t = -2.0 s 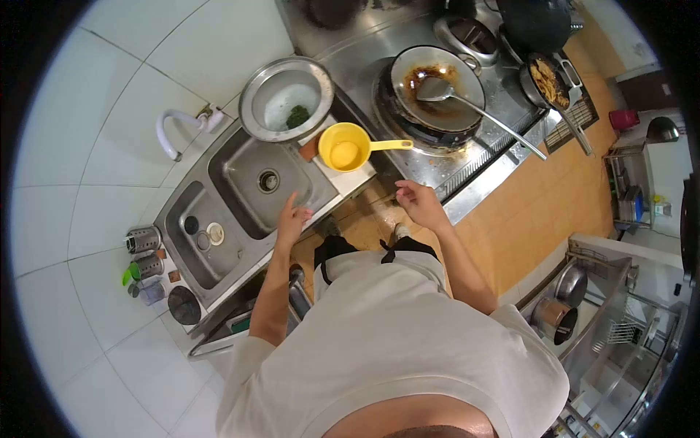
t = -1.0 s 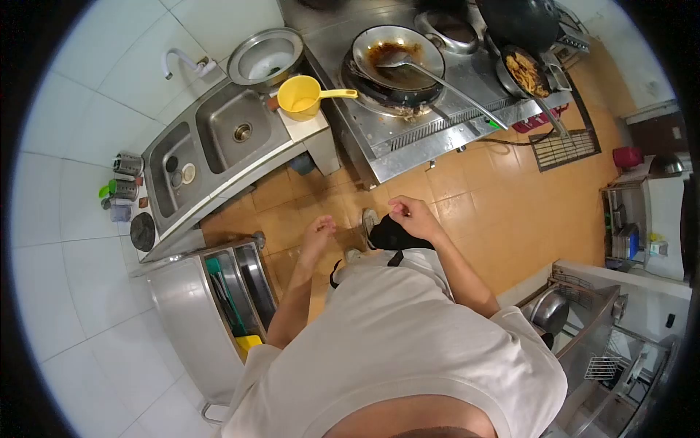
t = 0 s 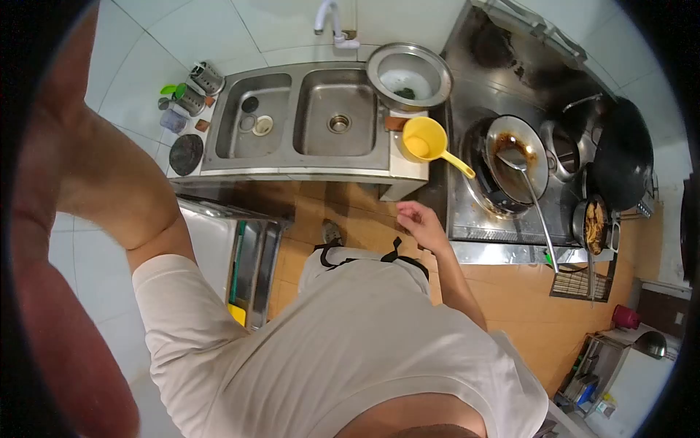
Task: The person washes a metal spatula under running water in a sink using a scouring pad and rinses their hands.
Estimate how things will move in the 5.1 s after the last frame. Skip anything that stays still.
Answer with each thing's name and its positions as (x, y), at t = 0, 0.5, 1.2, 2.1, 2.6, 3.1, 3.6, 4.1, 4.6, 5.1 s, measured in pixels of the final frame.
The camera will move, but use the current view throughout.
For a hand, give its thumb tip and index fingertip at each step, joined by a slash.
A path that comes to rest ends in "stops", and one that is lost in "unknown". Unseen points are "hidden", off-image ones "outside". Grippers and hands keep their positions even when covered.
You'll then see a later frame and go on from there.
right hand: (400, 218)/(399, 209) (378, 141)/(377, 136) (386, 106)/(386, 103) (379, 107)/(379, 103) (396, 103)/(392, 107) (399, 102)/(394, 104) (383, 109)/(383, 111) (389, 106)/(391, 108) stops

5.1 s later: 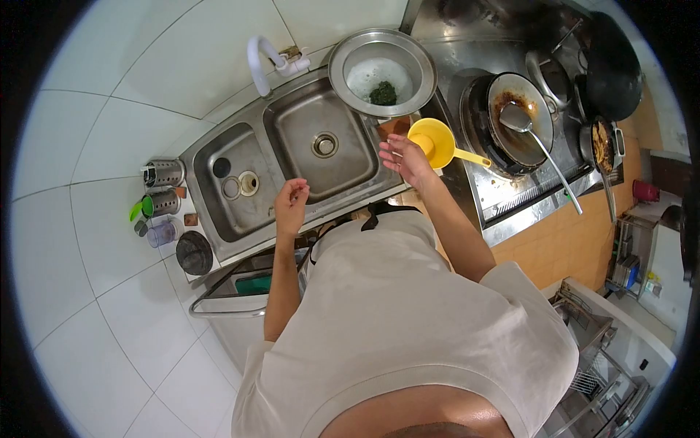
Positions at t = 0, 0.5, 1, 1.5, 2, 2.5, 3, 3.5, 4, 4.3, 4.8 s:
left hand: (306, 189)/(305, 183) (307, 189)/(306, 183) (307, 188)/(306, 182) (304, 186)/(304, 193) (314, 194)/(316, 203) (351, 195)/(349, 190) (343, 217)/(340, 226) (394, 237)/(391, 214) (462, 279)/(459, 267) (456, 278)/(456, 271) (511, 240)/(507, 233)
right hand: (393, 142)/(390, 138) (394, 142)/(389, 138) (392, 141)/(388, 137) (400, 126)/(399, 119) (436, 88)/(439, 81) (453, 160)/(456, 142) (461, 191)/(465, 173) (494, 251)/(496, 240) (533, 259)/(534, 249) (542, 260)/(545, 248) (576, 204)/(582, 189)

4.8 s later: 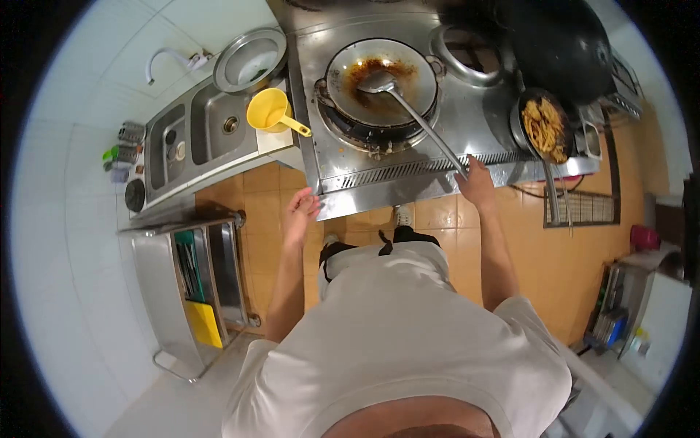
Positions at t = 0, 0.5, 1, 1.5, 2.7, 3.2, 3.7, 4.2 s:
left hand: (310, 197)/(312, 191) (346, 201)/(346, 194) (338, 223)/(336, 218) (341, 221)/(339, 214) (337, 185)/(335, 178) (331, 193)/(331, 188) (328, 206)/(326, 201) (331, 196)/(330, 192)
right hand: (458, 176)/(470, 155) (450, 74)/(454, 72) (439, 74)/(450, 70) (441, 74)/(452, 68) (472, 133)/(468, 125) (468, 121)/(463, 113) (482, 167)/(478, 158) (474, 181)/(475, 172)

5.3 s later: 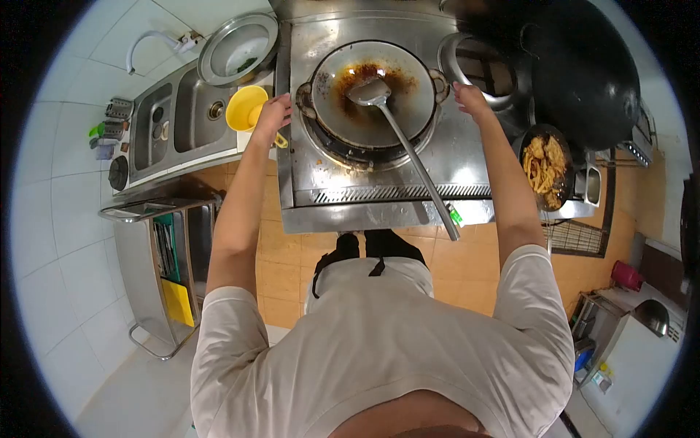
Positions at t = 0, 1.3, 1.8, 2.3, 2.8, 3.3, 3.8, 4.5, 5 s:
dark green scouring pad: (247, 64) (247, 64) (247, 64) (247, 64) (247, 64) (247, 64) (247, 64) (232, 50) (228, 49)
left hand: (288, 95)/(289, 98) (280, 80)/(278, 87) (278, 92)/(283, 98) (239, 169)/(241, 174) (217, 224)/(218, 234) (198, 210)/(193, 194) (159, 175)/(160, 166) (156, 179)/(157, 171) (151, 186)/(152, 178)
right hand: (454, 83)/(453, 90) (452, 67)/(458, 70) (454, 81)/(470, 67) (311, 165)/(313, 134) (256, 139)/(260, 123) (242, 137)/(249, 118) (216, 62)/(222, 52) (238, 38)/(234, 45) (219, 49)/(227, 47)

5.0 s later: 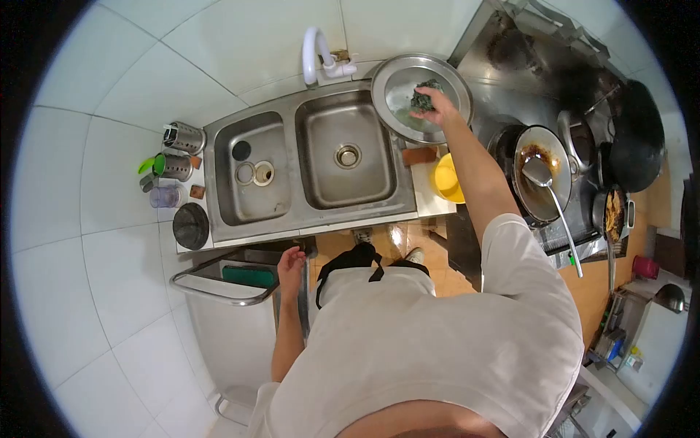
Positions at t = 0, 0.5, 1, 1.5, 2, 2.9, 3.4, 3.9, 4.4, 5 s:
dark green scouring pad: (423, 97) (422, 96) (423, 82) (416, 56) (419, 95) (601, 190) (582, 166) (585, 171) (577, 169) (569, 165)
left hand: (300, 258)/(299, 247) (289, 243)/(288, 232) (288, 246)/(289, 237) (290, 249)/(290, 240) (303, 277)/(302, 268) (434, 273)/(437, 262) (477, 315)/(473, 307) (486, 325)/(482, 318) (482, 332)/(479, 324) (482, 335)/(478, 329)
right hand: (416, 94)/(418, 93) (423, 78)/(418, 83) (416, 74)/(426, 80) (411, 43)/(405, 47) (406, 101)/(414, 90) (614, 185)/(606, 178) (587, 162)/(582, 161) (588, 169)/(587, 164) (584, 161)/(584, 166) (576, 164)/(571, 158)

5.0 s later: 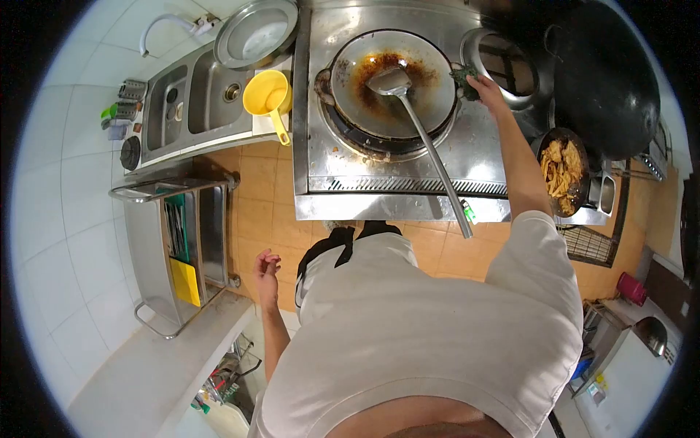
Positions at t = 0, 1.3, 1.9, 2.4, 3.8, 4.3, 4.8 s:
steel wok with two handles: (394, 84) (393, 85) (393, 85) (394, 85) (164, 135) (201, 93) (217, 89)
long metal spatula: (425, 140) (425, 140) (425, 140) (425, 140) (161, 186) (183, 132) (201, 112)
dark green scouring pad: (465, 82) (468, 89) (471, 96) (471, 113) (205, 155) (218, 125) (230, 126)
left hand: (273, 260)/(270, 251) (278, 262)/(275, 253) (276, 266)/(273, 257) (281, 258)/(278, 247) (143, 258)/(146, 244) (149, 171)/(153, 168) (162, 147)/(166, 148)
right hand: (467, 76)/(473, 75) (462, 69)/(473, 73) (459, 76)/(476, 81) (465, 91)/(479, 94) (198, 139)/(213, 135) (217, 109)/(232, 113) (231, 110)/(238, 116)

